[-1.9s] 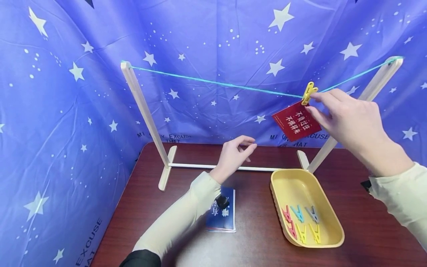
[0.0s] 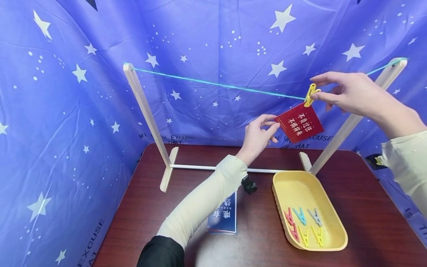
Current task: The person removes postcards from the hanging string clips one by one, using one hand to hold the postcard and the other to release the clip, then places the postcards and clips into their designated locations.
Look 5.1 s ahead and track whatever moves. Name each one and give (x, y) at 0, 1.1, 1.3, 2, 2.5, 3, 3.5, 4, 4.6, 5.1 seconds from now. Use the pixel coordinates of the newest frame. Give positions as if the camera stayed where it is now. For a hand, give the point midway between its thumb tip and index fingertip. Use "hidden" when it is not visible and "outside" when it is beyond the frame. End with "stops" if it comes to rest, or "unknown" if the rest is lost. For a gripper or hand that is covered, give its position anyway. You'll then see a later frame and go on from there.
red postcard with white text: (299, 123) (300, 128) (300, 128) (298, 127) (296, 128) (297, 128) (297, 128) (295, 129) (291, 129) (288, 132)
yellow clothespin: (310, 95) (310, 99) (311, 100) (311, 102) (311, 101) (307, 94) (307, 89) (307, 89) (309, 93) (308, 104)
left hand: (286, 120) (287, 126) (287, 125) (286, 125) (284, 126) (286, 127) (285, 127) (284, 128) (279, 127) (276, 130)
right hand: (319, 87) (318, 92) (319, 93) (324, 99) (325, 98) (322, 93) (324, 89) (326, 91) (327, 95) (324, 106)

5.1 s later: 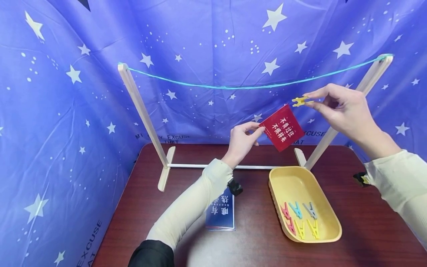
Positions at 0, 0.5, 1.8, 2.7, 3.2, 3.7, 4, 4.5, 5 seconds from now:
red postcard with white text: (282, 128) (280, 131) (273, 143) (274, 149) (270, 153) (266, 158) (262, 161) (259, 167) (254, 173)
yellow clothespin: (300, 101) (301, 109) (305, 128) (301, 135) (301, 138) (300, 143) (300, 147) (299, 154) (295, 162)
left hand: (271, 127) (269, 130) (263, 137) (262, 142) (259, 145) (255, 149) (252, 150) (248, 155) (244, 159)
right hand: (316, 102) (317, 110) (317, 128) (314, 135) (312, 138) (310, 142) (308, 145) (307, 152) (303, 160)

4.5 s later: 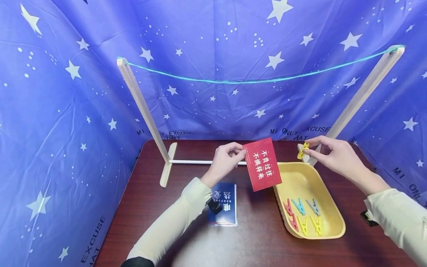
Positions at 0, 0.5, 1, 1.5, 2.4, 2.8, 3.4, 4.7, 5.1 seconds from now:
red postcard with white text: (262, 165) (257, 170) (251, 176) (245, 182) (235, 192) (231, 196) (227, 201) (224, 202) (223, 202)
yellow clothespin: (304, 151) (299, 159) (297, 164) (295, 169) (293, 177) (292, 181) (290, 185) (289, 188) (288, 190)
left hand: (251, 152) (247, 157) (242, 161) (237, 167) (228, 177) (225, 180) (222, 185) (218, 187) (217, 187)
right hand: (312, 149) (308, 157) (305, 162) (301, 167) (299, 173) (298, 175) (296, 178) (293, 181) (291, 184)

